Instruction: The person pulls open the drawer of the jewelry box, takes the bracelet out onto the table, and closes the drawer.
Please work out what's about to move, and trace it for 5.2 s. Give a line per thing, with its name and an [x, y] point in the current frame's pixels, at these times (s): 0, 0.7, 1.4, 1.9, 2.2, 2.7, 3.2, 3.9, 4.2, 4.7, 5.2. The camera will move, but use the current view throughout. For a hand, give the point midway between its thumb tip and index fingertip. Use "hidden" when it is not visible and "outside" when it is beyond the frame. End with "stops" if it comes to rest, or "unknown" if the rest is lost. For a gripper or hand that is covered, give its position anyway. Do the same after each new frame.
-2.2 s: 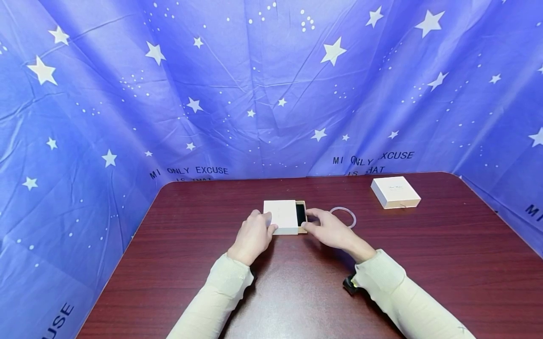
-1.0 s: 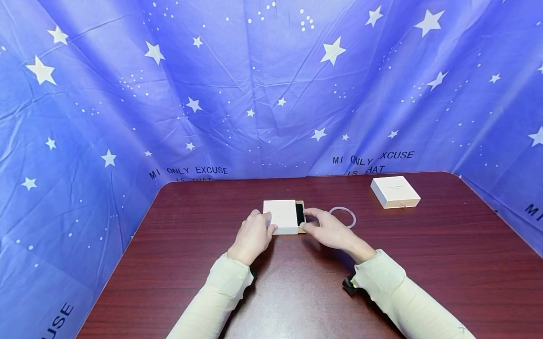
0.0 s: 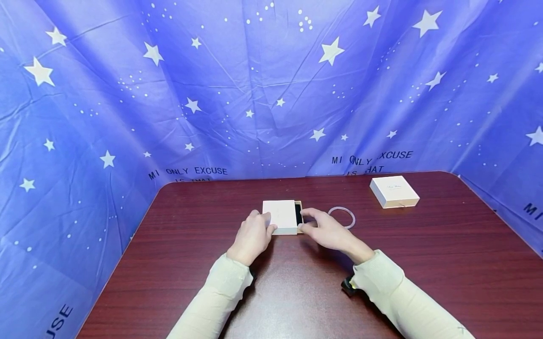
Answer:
left hand: [280, 225] [280, 226] [280, 227] [280, 225] [281, 224] [280, 227] [280, 227] [279, 227] [279, 226] [282, 216] [301, 207]
right hand: [307, 220] [305, 221] [304, 222] [303, 223] [303, 224] [301, 224] [301, 224] [305, 219] [308, 217] [315, 215] [335, 212]

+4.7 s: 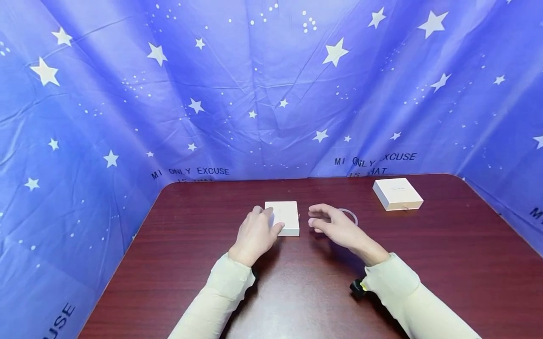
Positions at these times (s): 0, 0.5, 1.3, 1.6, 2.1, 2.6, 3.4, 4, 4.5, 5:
left hand: [284, 217] [303, 208] [335, 202] [344, 205] [360, 201] [374, 202] [399, 211] [407, 218] stops
right hand: [317, 216] [337, 214] [361, 211] [369, 211] [385, 208] [401, 201] [418, 190] [417, 190] [415, 204] [415, 201]

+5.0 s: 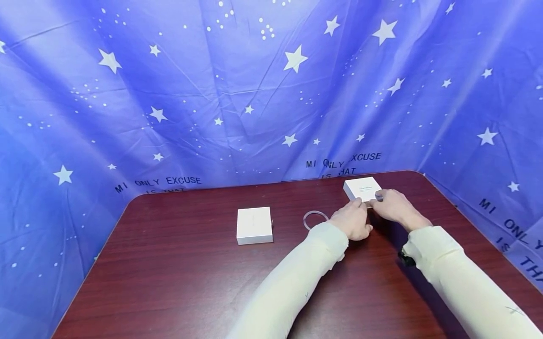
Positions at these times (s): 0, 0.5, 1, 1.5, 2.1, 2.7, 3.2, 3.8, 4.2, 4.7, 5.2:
white jewelry box with lettering: [363, 191] [364, 191] [364, 193] [366, 197] [366, 200] [367, 203] [368, 206] [368, 210] [368, 212] [368, 215] [368, 219]
left hand: [376, 218] [376, 220] [378, 223] [377, 225] [376, 230] [376, 236] [375, 239] [377, 242] [375, 246] [375, 248] [373, 255]
right hand: [381, 199] [381, 200] [382, 200] [384, 207] [386, 211] [384, 215] [386, 219] [386, 223] [385, 224] [385, 227] [386, 229]

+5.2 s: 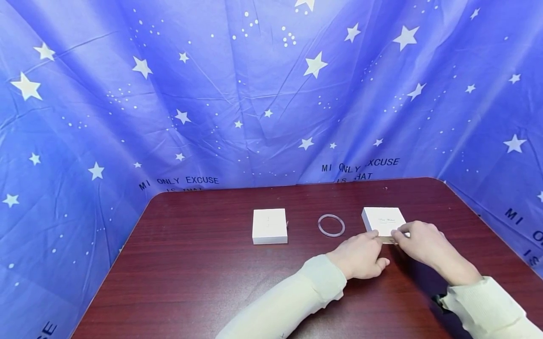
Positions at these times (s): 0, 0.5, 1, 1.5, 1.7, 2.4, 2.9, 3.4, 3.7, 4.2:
white jewelry box with lettering: [385, 224] [384, 228] [384, 232] [382, 235] [381, 237] [378, 241] [375, 244] [375, 247] [375, 249] [376, 252]
left hand: [389, 261] [389, 266] [390, 273] [392, 281] [394, 284] [397, 292] [396, 291] [375, 265] [368, 257] [365, 258]
right hand: [403, 236] [404, 236] [405, 239] [405, 242] [401, 241] [400, 239] [392, 237] [394, 243] stops

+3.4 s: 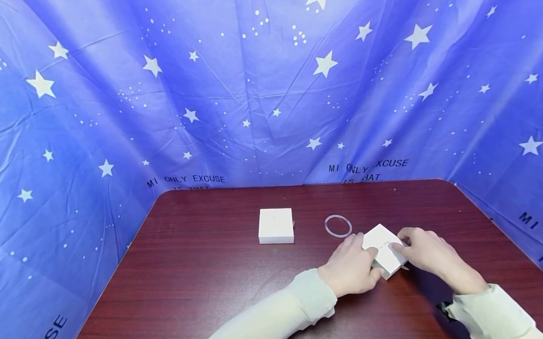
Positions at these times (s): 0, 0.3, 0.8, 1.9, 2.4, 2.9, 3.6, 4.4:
white jewelry box with lettering: [384, 250] [384, 251] [384, 254] [376, 257] [372, 258] [368, 257] [362, 257] [353, 258]
left hand: [383, 268] [376, 259] [373, 260] [361, 266] [357, 267] [353, 267] [346, 267] [343, 267]
right hand: [402, 246] [402, 247] [400, 248] [389, 248] [384, 248] [379, 247] [372, 247] [364, 247]

